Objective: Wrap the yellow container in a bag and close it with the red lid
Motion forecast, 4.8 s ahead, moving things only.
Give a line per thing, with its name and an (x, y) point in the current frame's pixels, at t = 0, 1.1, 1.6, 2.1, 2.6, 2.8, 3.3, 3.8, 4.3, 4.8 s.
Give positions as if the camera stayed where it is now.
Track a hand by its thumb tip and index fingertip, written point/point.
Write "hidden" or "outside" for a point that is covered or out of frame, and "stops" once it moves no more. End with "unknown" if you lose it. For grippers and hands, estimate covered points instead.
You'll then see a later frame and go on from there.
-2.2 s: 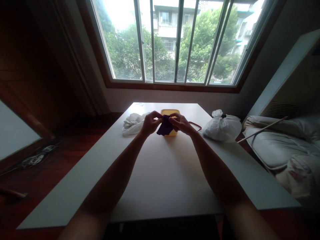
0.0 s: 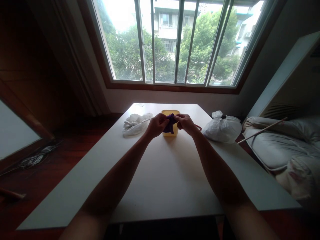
dark purple cloth: (170, 124) (172, 126) (173, 126) (176, 126) (176, 125) (176, 126) (178, 126) (185, 121) stops
left hand: (169, 120)/(167, 119) (173, 123)/(170, 122) (170, 120)/(168, 123) (172, 124)/(169, 125) (171, 122)/(168, 124) (172, 123)/(168, 124) (168, 122)/(165, 121) (167, 130)/(162, 115) (164, 121)/(162, 123) (169, 128)/(160, 113)
right hand: (173, 116)/(173, 119) (171, 119)/(172, 120) (173, 119)/(175, 120) (173, 118)/(173, 120) (174, 118)/(175, 120) (173, 118)/(174, 121) (177, 123)/(175, 121) (185, 116)/(185, 116) (182, 117)/(182, 116) (184, 121)/(181, 118)

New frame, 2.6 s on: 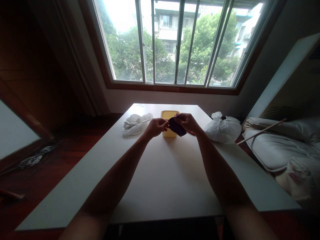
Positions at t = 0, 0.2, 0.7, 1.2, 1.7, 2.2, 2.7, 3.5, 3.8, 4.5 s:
yellow plastic container: (170, 125) (170, 125) (170, 125) (170, 125) (171, 124) (172, 124) (173, 126) (173, 129) stops
dark purple cloth: (177, 126) (177, 127) (178, 127) (185, 121) (184, 122) (184, 122) (183, 120) (175, 133) (172, 130) (173, 137)
left hand: (172, 122)/(169, 125) (172, 124)/(169, 124) (169, 122)/(165, 122) (168, 130)/(163, 116) (165, 122)/(163, 123) (169, 129)/(161, 113) (172, 140)/(162, 117) (171, 141)/(166, 121) stops
right hand: (174, 119)/(176, 121) (173, 119)/(174, 121) (177, 124)/(176, 122) (185, 117)/(185, 116) (182, 117)/(182, 117) (184, 122)/(182, 118) (185, 123)/(181, 120) (176, 132)/(174, 133) (174, 131)/(171, 131) (174, 140)/(171, 142)

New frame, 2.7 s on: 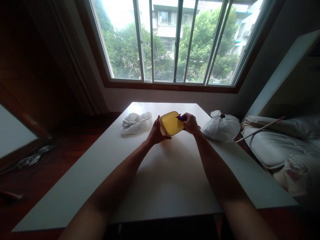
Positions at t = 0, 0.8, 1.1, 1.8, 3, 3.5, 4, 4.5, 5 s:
yellow plastic container: (171, 124) (171, 127) (172, 128) (172, 128) (174, 131) stops
dark purple cloth: (182, 119) (173, 132) (171, 128) (171, 136) hidden hidden hidden (178, 138) (172, 140)
left hand: (171, 139)/(160, 115) (169, 139)/(164, 119) (170, 139)/(165, 119) (170, 140)/(166, 120) (170, 142)/(170, 123) (171, 143)/(168, 122) (172, 144)/(170, 123) stops
right hand: (183, 122)/(180, 118) (174, 131)/(173, 132) (173, 130)/(170, 129) (173, 139)/(170, 140) unknown

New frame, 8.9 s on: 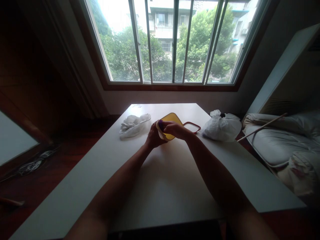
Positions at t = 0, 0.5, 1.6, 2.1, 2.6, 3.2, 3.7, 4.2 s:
yellow plastic container: (169, 127) (169, 126) (170, 128) (172, 131) stops
dark purple cloth: (162, 126) (163, 123) (168, 121) (168, 125) hidden hidden (170, 139) (173, 130)
left hand: (168, 139)/(161, 121) (169, 139)/(161, 120) (169, 140)/(163, 122) (171, 142)/(165, 123) stops
right hand: (165, 131)/(160, 128) (166, 127)/(161, 122) (172, 123)/(171, 120) (171, 128)/(168, 123) (169, 134)/(166, 130) unknown

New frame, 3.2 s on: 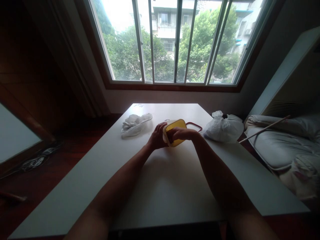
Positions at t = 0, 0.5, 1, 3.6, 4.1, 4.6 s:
dark purple cloth: hidden (172, 139) (175, 130) (181, 126) (177, 133) (173, 140)

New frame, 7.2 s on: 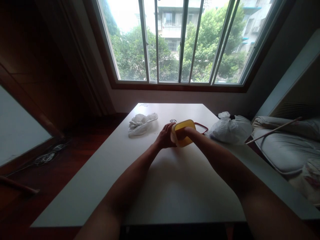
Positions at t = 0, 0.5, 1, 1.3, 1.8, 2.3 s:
yellow plastic container: (182, 133) (182, 131) (178, 127) (175, 124) (171, 123) (170, 123)
dark purple cloth: hidden (180, 137) (178, 133) (184, 122) (195, 120) (185, 140)
left hand: (179, 145)/(176, 123) (179, 144)/(174, 122) (178, 139)/(170, 120) (177, 137)/(168, 119) (174, 133)/(162, 119) (173, 132)/(162, 119)

